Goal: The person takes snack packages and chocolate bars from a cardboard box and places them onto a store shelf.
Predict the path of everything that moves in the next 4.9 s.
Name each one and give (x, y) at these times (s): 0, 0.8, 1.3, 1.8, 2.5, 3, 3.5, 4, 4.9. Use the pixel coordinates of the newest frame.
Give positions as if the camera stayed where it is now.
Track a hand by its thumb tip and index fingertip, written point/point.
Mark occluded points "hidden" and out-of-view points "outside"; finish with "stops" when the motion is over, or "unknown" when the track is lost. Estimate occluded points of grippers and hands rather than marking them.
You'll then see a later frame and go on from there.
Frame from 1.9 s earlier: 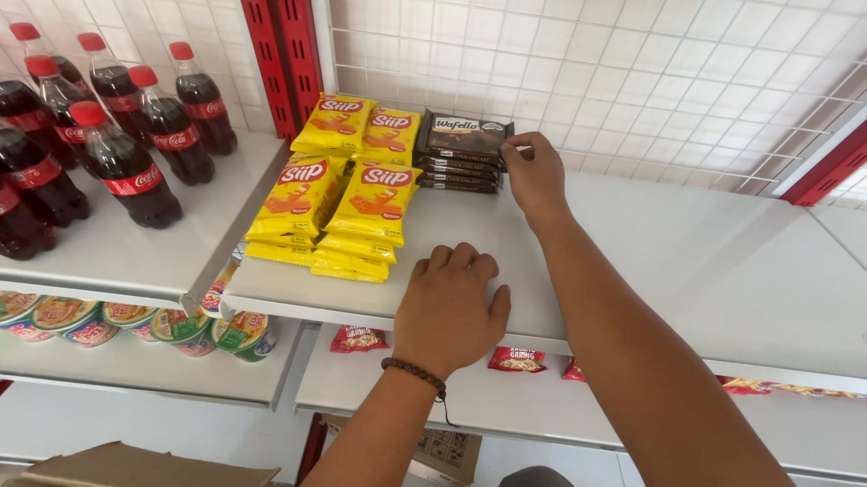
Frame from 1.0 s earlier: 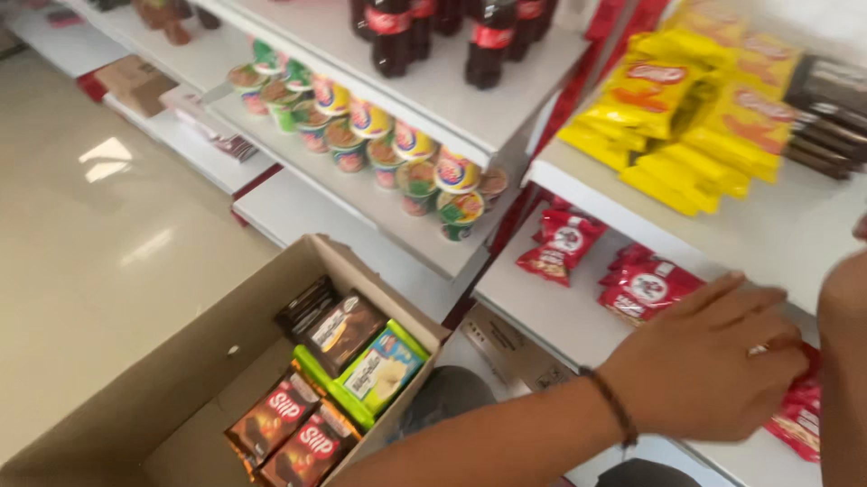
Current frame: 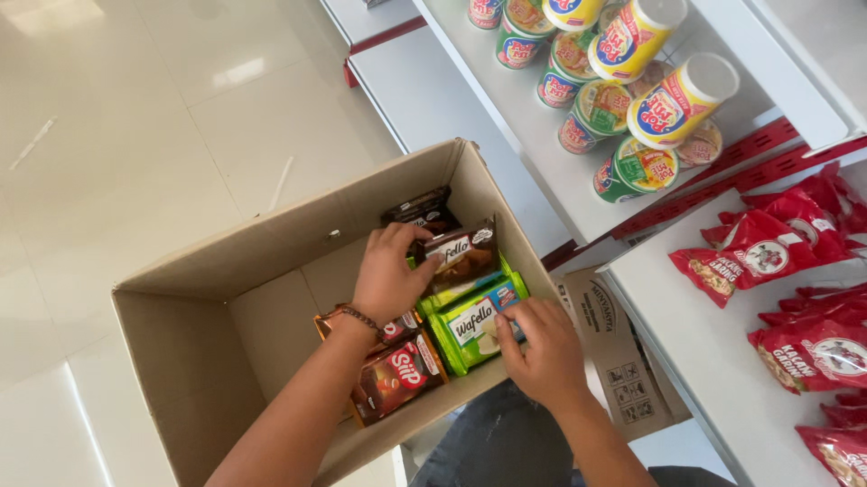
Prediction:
brown Wafello chocolate wafer pack: (461, 256) (851, 448) hidden outside outside outside outside stops
left hand: (438, 256)/(429, 241) (765, 346)/(731, 282) outside outside outside outside outside (502, 283)/(511, 275) (390, 237)/(399, 219)
right hand: (501, 320)/(503, 325) (811, 423)/(861, 399) unknown

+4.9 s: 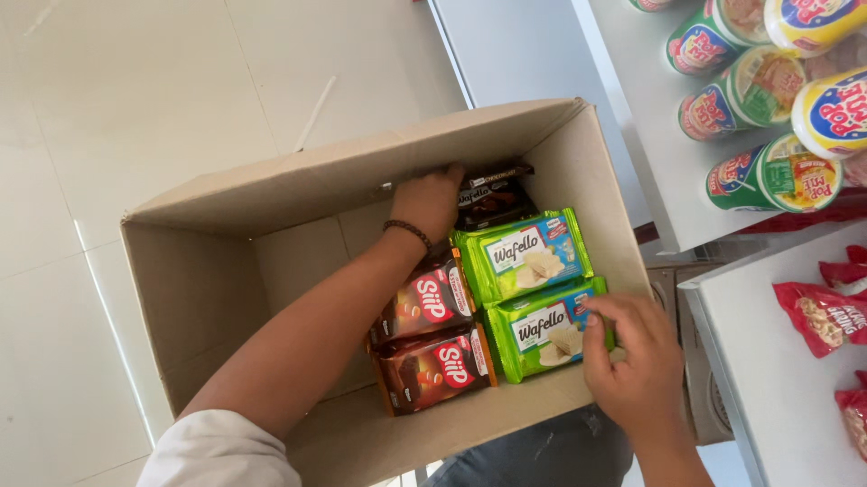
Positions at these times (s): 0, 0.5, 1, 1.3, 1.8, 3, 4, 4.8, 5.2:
brown Wafello chocolate wafer pack: (489, 185) (518, 163) (684, 195) outside hidden outside hidden hidden hidden
brown Wafello chocolate wafer pack: (497, 210) (497, 210) (497, 210) (497, 210) (497, 210) (497, 210) (484, 194) (480, 186) (532, 177)
left hand: (443, 200)/(456, 180) (478, 170)/(474, 166) (560, 273)/(597, 242) (859, 323)/(860, 197) unknown
right hand: (599, 314)/(586, 303) (610, 313)/(600, 301) (769, 272)/(788, 232) outside unknown

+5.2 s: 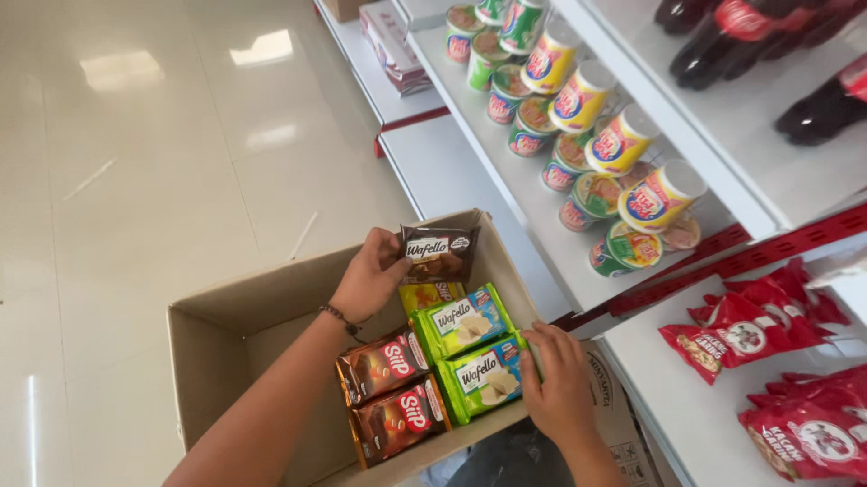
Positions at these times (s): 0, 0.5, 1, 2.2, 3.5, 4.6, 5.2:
brown Wafello chocolate wafer pack: (438, 253) (649, 309) outside outside hidden hidden outside
yellow Siip snack packet: (431, 295) hidden hidden hidden (438, 289) (436, 258) (785, 250)
left hand: (410, 257)/(399, 252) (577, 285)/(566, 255) outside outside (408, 293)/(409, 273) (414, 270)/(412, 259) (756, 310)/(733, 264)
right hand: (525, 352)/(524, 333) (712, 383)/(728, 345) outside outside (516, 338)/(518, 321) (524, 351)/(529, 327) (853, 466)/outside

